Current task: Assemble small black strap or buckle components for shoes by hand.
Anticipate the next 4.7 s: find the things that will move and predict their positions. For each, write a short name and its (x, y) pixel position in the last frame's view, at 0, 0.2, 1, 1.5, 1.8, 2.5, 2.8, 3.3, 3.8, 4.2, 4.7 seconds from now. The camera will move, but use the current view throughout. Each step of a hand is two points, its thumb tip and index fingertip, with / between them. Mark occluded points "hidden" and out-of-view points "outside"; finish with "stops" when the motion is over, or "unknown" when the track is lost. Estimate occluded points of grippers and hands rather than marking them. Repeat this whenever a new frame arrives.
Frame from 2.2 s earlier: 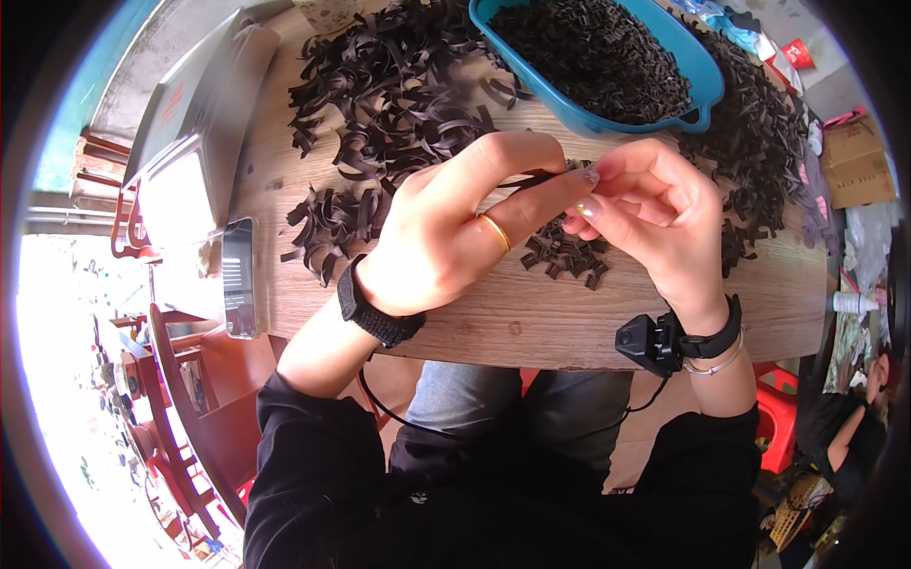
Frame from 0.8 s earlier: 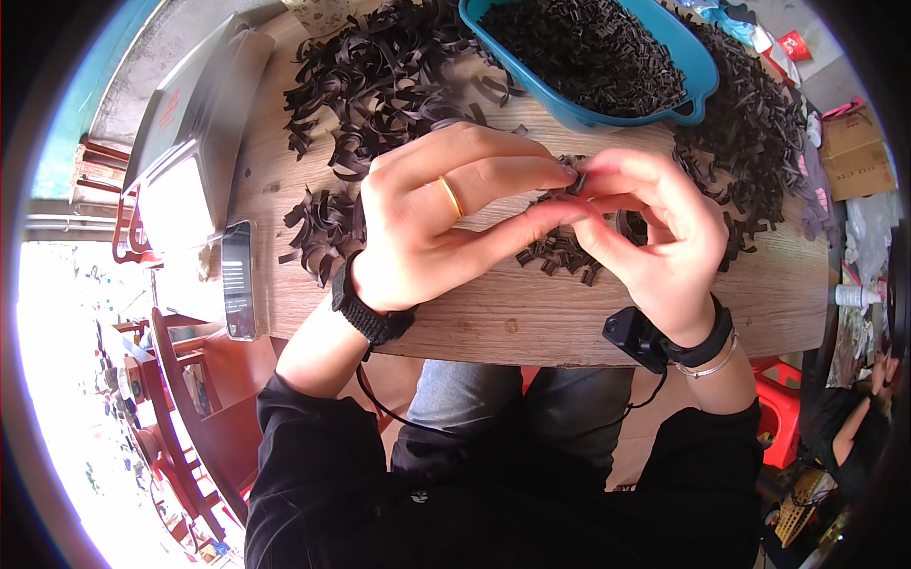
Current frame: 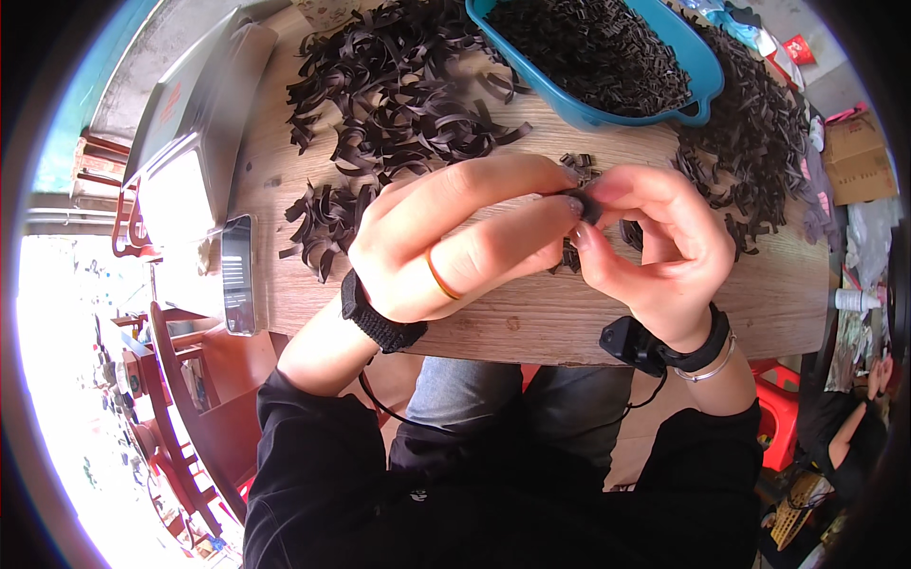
dark fabric strap: (581, 202) (586, 201) (585, 200) (586, 187) (578, 183) (556, 199) (556, 193) (597, 153) hidden hidden hidden
small black buckle: (591, 209) (600, 204) (587, 201) (573, 192) (565, 186) (554, 202) hidden hidden hidden hidden hidden
left hand: (550, 224)/(561, 207) (551, 230)/(582, 209) (548, 217)/(572, 207) (548, 209)/(564, 191) (551, 207)/(566, 167) (539, 204)/(557, 159) (552, 206)/(565, 159) (498, 170)/(488, 131) (492, 171)/(484, 155) (486, 189)/(471, 161) (455, 179)/(454, 182)
right hand: (570, 237)/(592, 180) (577, 242)/(601, 184) (582, 232)/(594, 180) (595, 203)/(577, 178) (599, 191)/(589, 178) (584, 188)/(545, 170) (577, 187)/(552, 176) (615, 157)/(608, 155) (653, 169)/(664, 166) (573, 187)/(562, 175) (570, 203)/(552, 191)

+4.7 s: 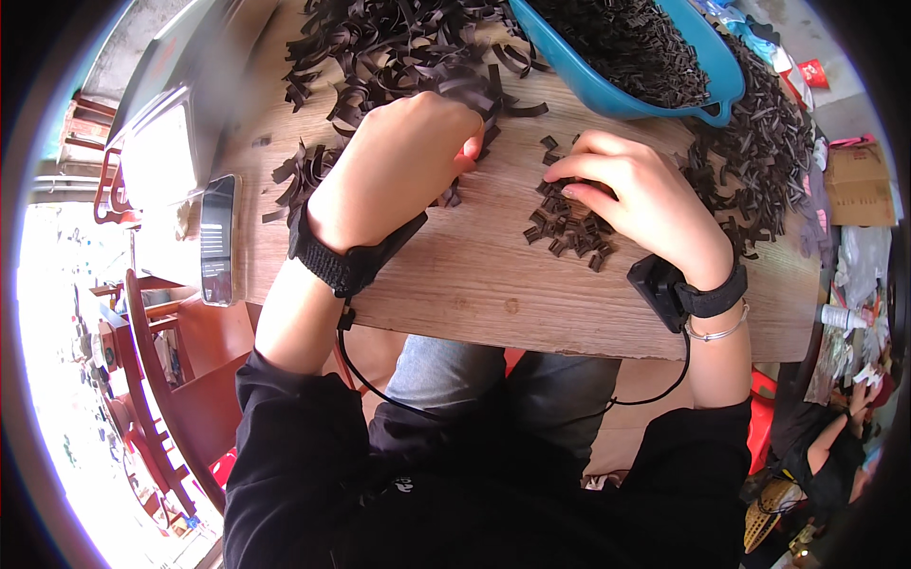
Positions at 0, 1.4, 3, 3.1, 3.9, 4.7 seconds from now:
dark fabric strap: hidden (576, 134) (604, 134) (607, 131) (585, 135) (605, 155)
small black buckle: hidden (559, 158) (612, 135) (613, 138) (602, 146) (617, 163)
left hand: (461, 150)/(459, 152) (532, 134)/(549, 121) (558, 149)/(582, 137) (562, 150)/(584, 137) (561, 155)/(566, 130) (531, 164)/(593, 150)
right hand: (578, 187)/(562, 173) (564, 178)/(580, 168) (599, 170)/(609, 124) (601, 171)/(614, 121) (582, 181)/(623, 132) (601, 190)/(635, 145)

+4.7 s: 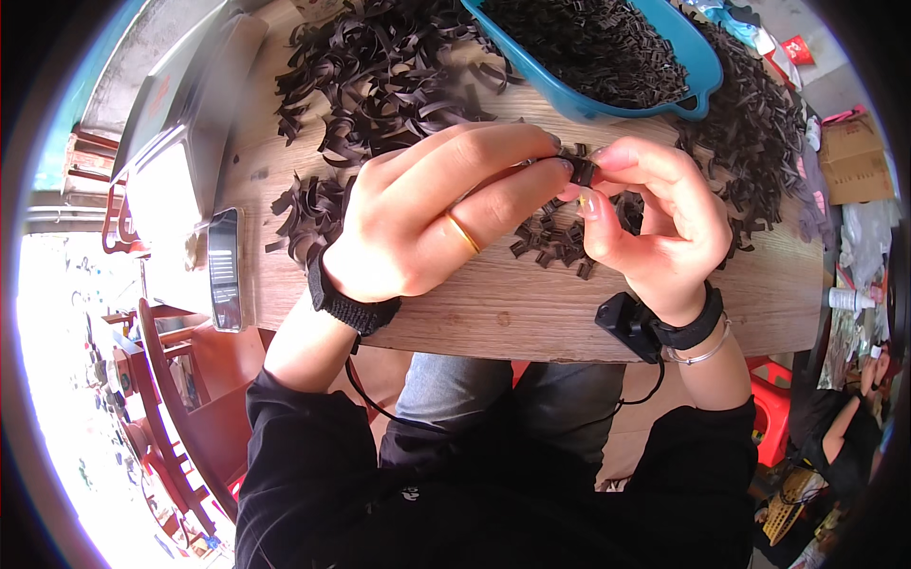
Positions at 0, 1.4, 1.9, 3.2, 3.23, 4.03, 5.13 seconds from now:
dark fabric strap: (572, 166) (576, 156) (570, 154) (684, 127) (691, 138) hidden hidden
small black buckle: (585, 172) (558, 159) (545, 152) hidden hidden hidden hidden
left hand: (502, 182)/(556, 163) (530, 178)/(531, 145) (517, 168)/(522, 137) (477, 159)/(465, 140) (477, 159)/(464, 141) (461, 147)/(462, 135) (473, 135)/(471, 128)
right hand: (575, 200)/(600, 152) (595, 167)/(585, 153) (599, 156)/(584, 147) (684, 128)/(690, 135) (691, 132)/(701, 140) (549, 204)/(534, 189) (552, 202)/(557, 184)

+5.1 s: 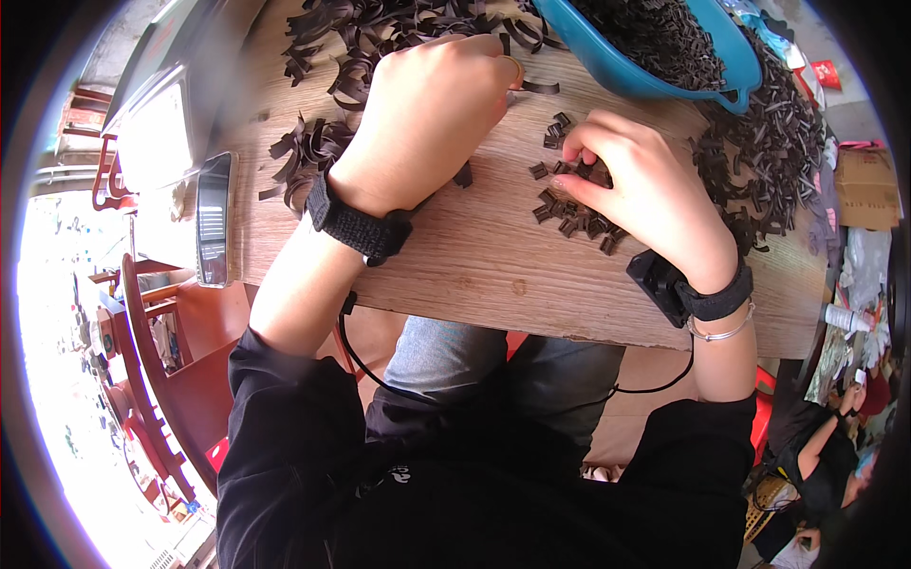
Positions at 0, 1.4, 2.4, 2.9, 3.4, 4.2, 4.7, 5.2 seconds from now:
dark fabric strap: hidden (620, 136) (661, 153) (651, 159) (623, 119) (638, 135) (636, 150) (634, 137)
small black buckle: hidden (630, 155) (639, 143) (627, 138) (638, 133) (646, 148) (643, 155) (636, 139)
left hand: (503, 89)/(500, 82) (552, 157)/(598, 134) (562, 165)/(616, 126) (560, 174)/(615, 132) (598, 153)/(607, 111) (577, 149)/(614, 135) (579, 174)/(616, 152) (557, 177)/(610, 135)
right hand: (577, 170)/(585, 153) (618, 181)/(635, 144) (622, 174)/(643, 123) (613, 177)/(629, 117) (612, 175)/(650, 119) (616, 180)/(660, 131) (617, 186)/(658, 134) (652, 155)/(639, 113)

